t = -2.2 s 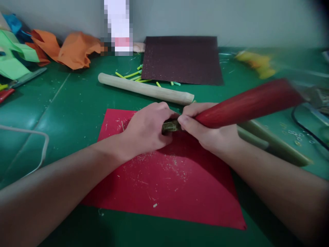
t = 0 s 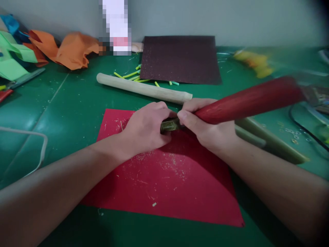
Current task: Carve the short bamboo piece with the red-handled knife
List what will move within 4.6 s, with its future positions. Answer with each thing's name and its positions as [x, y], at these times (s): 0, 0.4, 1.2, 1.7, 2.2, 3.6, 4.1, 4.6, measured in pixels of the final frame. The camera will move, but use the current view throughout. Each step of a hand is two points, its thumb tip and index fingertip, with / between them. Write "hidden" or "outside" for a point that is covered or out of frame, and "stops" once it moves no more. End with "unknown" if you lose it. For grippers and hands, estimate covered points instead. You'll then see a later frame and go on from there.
red-handled carving knife: [240, 105] [231, 110] [230, 112] [234, 111] [250, 103] [246, 114] [268, 94] [256, 112]
left hand: [167, 129]/[172, 123] [168, 129]/[172, 124] [169, 129]/[173, 123] [169, 129]/[173, 122] [167, 129]/[174, 122] [170, 128]/[172, 121] [165, 127]/[172, 107] [165, 126]/[172, 107]
right hand: [175, 111]/[186, 124] [172, 120]/[183, 129] [173, 119]/[183, 129] [174, 120]/[186, 131] [183, 107]/[187, 121] [185, 108]/[190, 106] [192, 96]/[194, 103] [188, 106]/[188, 109]

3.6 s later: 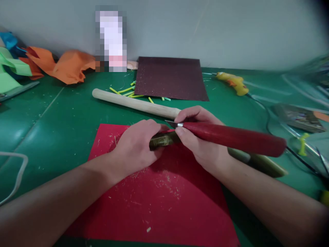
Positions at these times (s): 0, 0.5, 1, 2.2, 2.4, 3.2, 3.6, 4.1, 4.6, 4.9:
red-handled carving knife: [226, 137] [241, 123] [234, 136] [220, 131] [219, 133] [217, 136] [220, 134] [216, 133] stops
short green bamboo piece: [166, 140] [163, 137] [164, 138] [153, 132] [153, 133] [154, 136] [160, 139] stops
left hand: [162, 143]/[164, 135] [158, 142]/[164, 123] [158, 141]/[164, 122] [135, 110]/[149, 114] [134, 107]/[145, 114] [145, 112]/[152, 122] [163, 142]/[166, 133] [164, 142]/[163, 141] stops
right hand: [175, 126]/[180, 125] [180, 119]/[183, 124] [178, 126]/[178, 128] [177, 132]/[179, 124] [177, 132]/[178, 126] [175, 128]/[177, 126] [178, 127]/[178, 131] [175, 127]/[179, 130] [176, 127]/[180, 132] [175, 127]/[177, 131]

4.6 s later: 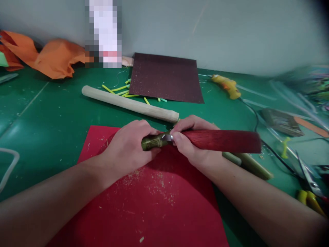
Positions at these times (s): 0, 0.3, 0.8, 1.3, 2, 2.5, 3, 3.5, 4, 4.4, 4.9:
red-handled carving knife: [213, 140] [214, 140] [212, 139] [213, 140] [214, 138] [210, 131] [220, 130] [218, 140] [216, 143] [219, 133] [218, 136]
right hand: [172, 132]/[176, 138] [172, 131]/[173, 136] [172, 131]/[173, 137] [171, 131]/[173, 139] [172, 129]/[173, 134] [170, 128]/[175, 122] [168, 132]/[178, 136] [163, 136]/[174, 136] [171, 132]/[176, 131] [170, 132]/[180, 141] [163, 132]/[174, 137]

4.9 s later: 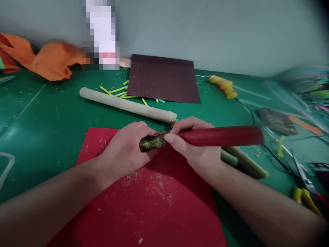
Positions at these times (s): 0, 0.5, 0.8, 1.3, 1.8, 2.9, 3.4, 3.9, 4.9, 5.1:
red-handled carving knife: [213, 137] [215, 134] [211, 135] [208, 137] [209, 134] [207, 136] [207, 135] [208, 135] [206, 137] [210, 134]
right hand: [161, 133]/[172, 138] [163, 134]/[173, 139] [170, 133]/[173, 142] [167, 135]/[171, 145] [163, 132]/[171, 140] [164, 135]/[165, 144] [165, 135]/[168, 146] [165, 133]/[168, 144] [162, 138]/[169, 149] [166, 133]/[170, 145]

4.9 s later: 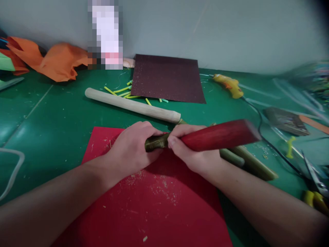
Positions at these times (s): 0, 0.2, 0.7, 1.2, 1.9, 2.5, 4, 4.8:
red-handled carving knife: [212, 138] [216, 134] [213, 138] [214, 136] [215, 138] [214, 137] [207, 138] [198, 146]
short green bamboo piece: [157, 142] [159, 142] [158, 143] [158, 143] [158, 143] [158, 142] [158, 142] [155, 158]
left hand: [165, 147]/[162, 142] [162, 147]/[161, 145] [162, 145]/[158, 147] [162, 146]/[159, 145] [163, 146]/[160, 146] [163, 146]/[160, 145] [161, 143]/[157, 141] [156, 161]/[156, 155]
right hand: [167, 138]/[173, 149] [170, 134]/[174, 145] [167, 135]/[172, 144] [168, 132]/[173, 143] [169, 133]/[172, 143] [169, 133]/[173, 145] [167, 134]/[170, 143] [163, 146]/[169, 155]

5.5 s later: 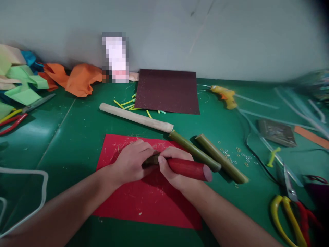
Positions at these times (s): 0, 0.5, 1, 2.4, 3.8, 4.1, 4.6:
red-handled carving knife: [186, 167] [184, 167] [185, 156] [184, 156] [192, 153] [185, 153] [179, 150]
short green bamboo piece: [151, 161] [151, 160] [151, 159] [152, 157] stops
right hand: [159, 156]/[160, 164] [158, 157]/[159, 165] [160, 151]/[161, 158] [158, 149]/[160, 157] [163, 149]/[165, 159] [159, 150]/[162, 157] [156, 150]/[160, 154]

